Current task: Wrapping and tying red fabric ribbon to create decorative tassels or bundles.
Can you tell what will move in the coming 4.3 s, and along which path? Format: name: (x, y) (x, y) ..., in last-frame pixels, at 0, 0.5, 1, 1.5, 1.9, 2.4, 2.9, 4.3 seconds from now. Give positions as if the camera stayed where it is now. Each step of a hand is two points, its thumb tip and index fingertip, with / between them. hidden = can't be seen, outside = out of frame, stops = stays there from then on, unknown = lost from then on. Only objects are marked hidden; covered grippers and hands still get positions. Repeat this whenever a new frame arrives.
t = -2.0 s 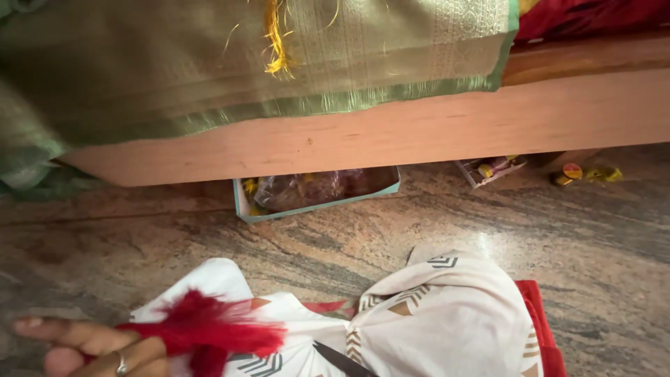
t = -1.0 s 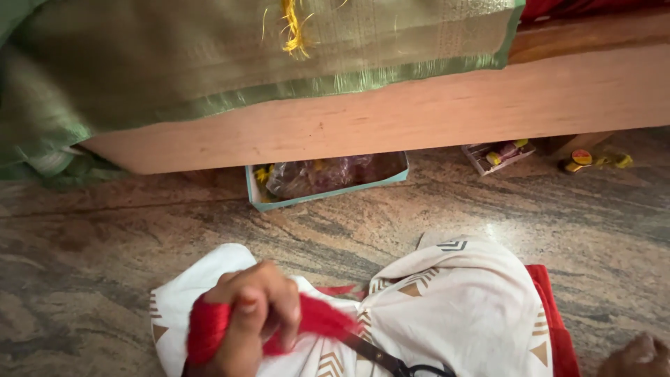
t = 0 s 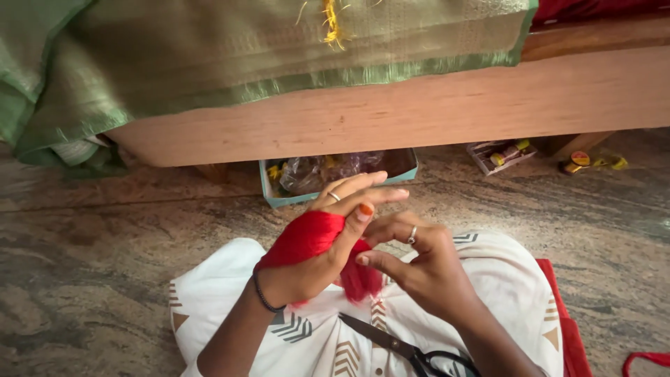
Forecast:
large red thread bundle: (312, 239) (310, 218) (306, 217) (321, 219) (321, 214) (309, 212) (308, 213) (298, 217)
left hand: (368, 208)/(400, 196) (345, 175)/(375, 174) (340, 175)/(365, 177) (365, 182)/(375, 168) (363, 172)/(379, 172) (342, 168)/(374, 174) (340, 170)/(370, 195) (325, 168)/(352, 163)
right hand: (364, 259)/(366, 245) (371, 238)/(364, 222) (369, 243)/(367, 237) (370, 239)/(372, 238) (379, 234)/(370, 210) (379, 242)/(378, 234) (380, 242)/(380, 234) (373, 241)/(364, 230)

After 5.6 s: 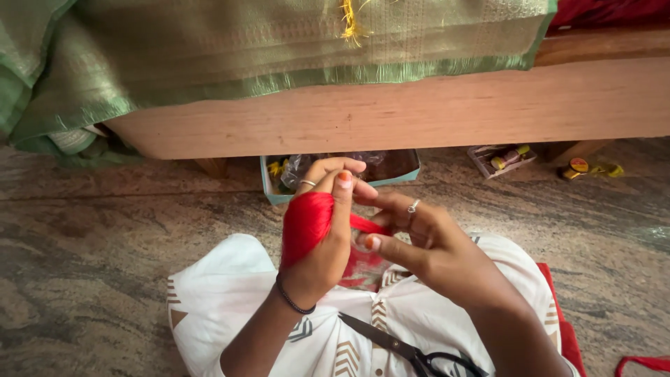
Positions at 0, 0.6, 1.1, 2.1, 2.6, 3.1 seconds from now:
large red thread bundle: (308, 220) (300, 232) (300, 246) (266, 228) (322, 250) (318, 210)
thin red thread bunch: (367, 225) (369, 261) (363, 258) (355, 254) (365, 242) (379, 226)
left hand: (344, 173)/(367, 197) (345, 189)/(374, 204) (355, 204)/(368, 192) (284, 167)/(305, 171) (373, 209)/(378, 205) (374, 169)/(395, 185)
right hand: (372, 238)/(358, 209) (400, 306)/(384, 295) (434, 276)/(427, 270) (407, 292)/(398, 295) (374, 267)/(370, 244) (389, 232)/(375, 224)

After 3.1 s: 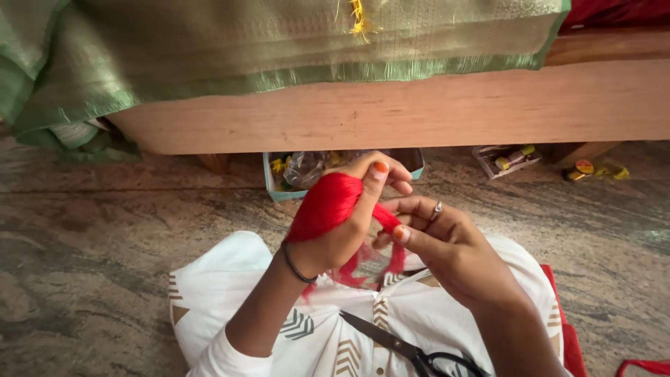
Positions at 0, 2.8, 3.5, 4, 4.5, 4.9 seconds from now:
large red thread bundle: (328, 204) (368, 263) (323, 211) (313, 181) (318, 176) (326, 176)
thin red thread bunch: (387, 221) (601, 312) stops
left hand: (385, 163)/(405, 180) (283, 210)/(307, 198) (392, 180)/(436, 181) (364, 143)/(405, 148) (372, 136)/(404, 143) (377, 141)/(402, 156)
right hand: (398, 228)/(384, 220) (564, 260)/(562, 256) (368, 245)/(377, 235) (378, 218)/(370, 197) (384, 197)/(378, 192) (381, 205)/(381, 204)

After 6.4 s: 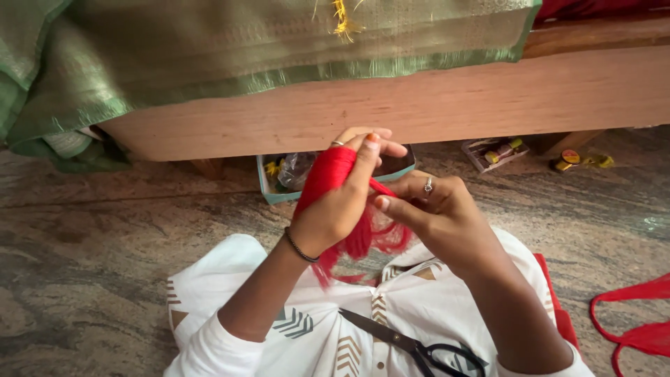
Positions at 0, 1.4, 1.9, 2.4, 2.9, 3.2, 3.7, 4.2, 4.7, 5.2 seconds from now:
large red thread bundle: (330, 175) (287, 196) (300, 201) (341, 212) (349, 170) (353, 158) (351, 151) (350, 150) (340, 160) (336, 147)
thin red thread bunch: (383, 190) (359, 208) (382, 235) (394, 221) (411, 201) (422, 175) (421, 171) (420, 165) (407, 172) (407, 169)
left hand: (367, 137)/(391, 141) (316, 140)/(325, 139) (322, 137)/(331, 145) (396, 170)/(393, 166) (413, 133)/(417, 134) (425, 124)/(424, 131) (425, 114)/(427, 135) (423, 120)/(432, 136) (395, 118)/(404, 138) (383, 105)/(404, 127)
right hand: (382, 207)/(374, 203) (393, 231)/(384, 239) (429, 275)/(422, 281) (401, 235)/(398, 215) (412, 204)/(407, 180) (420, 198)/(417, 181) (409, 188)/(402, 178) (417, 175)/(407, 160) (412, 193)/(408, 190) (427, 199)/(417, 197)

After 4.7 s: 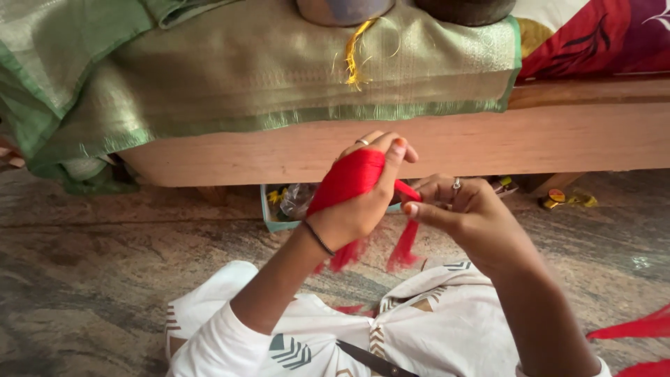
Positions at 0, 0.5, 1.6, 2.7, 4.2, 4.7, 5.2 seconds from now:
large red thread bundle: (350, 178) (346, 167) (277, 197) (326, 235) hidden hidden hidden
thin red thread bunch: (408, 192) (410, 187) (359, 221) (373, 267) outside outside outside
left hand: (399, 144)/(406, 162) (388, 132)/(406, 152) (292, 140)/(309, 138) (349, 191)/(360, 202) unknown
right hand: (412, 211)/(408, 208) (426, 217)/(416, 215) (404, 266)/(395, 274) (382, 293)/(367, 306) outside outside outside

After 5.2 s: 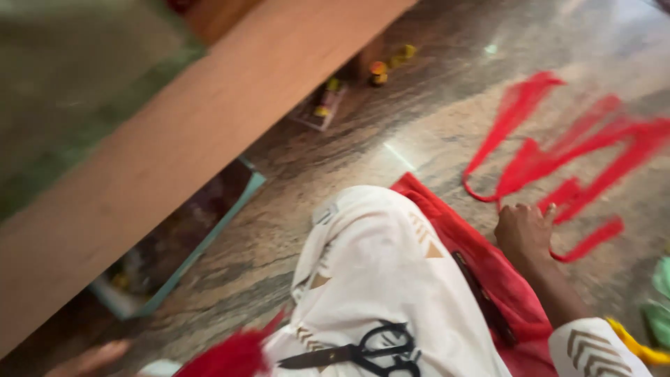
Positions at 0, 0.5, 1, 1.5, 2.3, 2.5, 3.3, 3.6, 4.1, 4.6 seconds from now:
thin red thread bunch: hidden hidden hidden hidden (14, 374) (10, 369) outside outside (128, 335) (216, 335)
right hand: (508, 222)/(510, 223) (142, 348)/(124, 332) outside/(90, 374) outside/(77, 361) outside/(40, 369) (57, 370)/(65, 360) (251, 342)/(247, 334) (155, 335)/(136, 303) (269, 290)/(265, 298) (300, 283)/(295, 271)

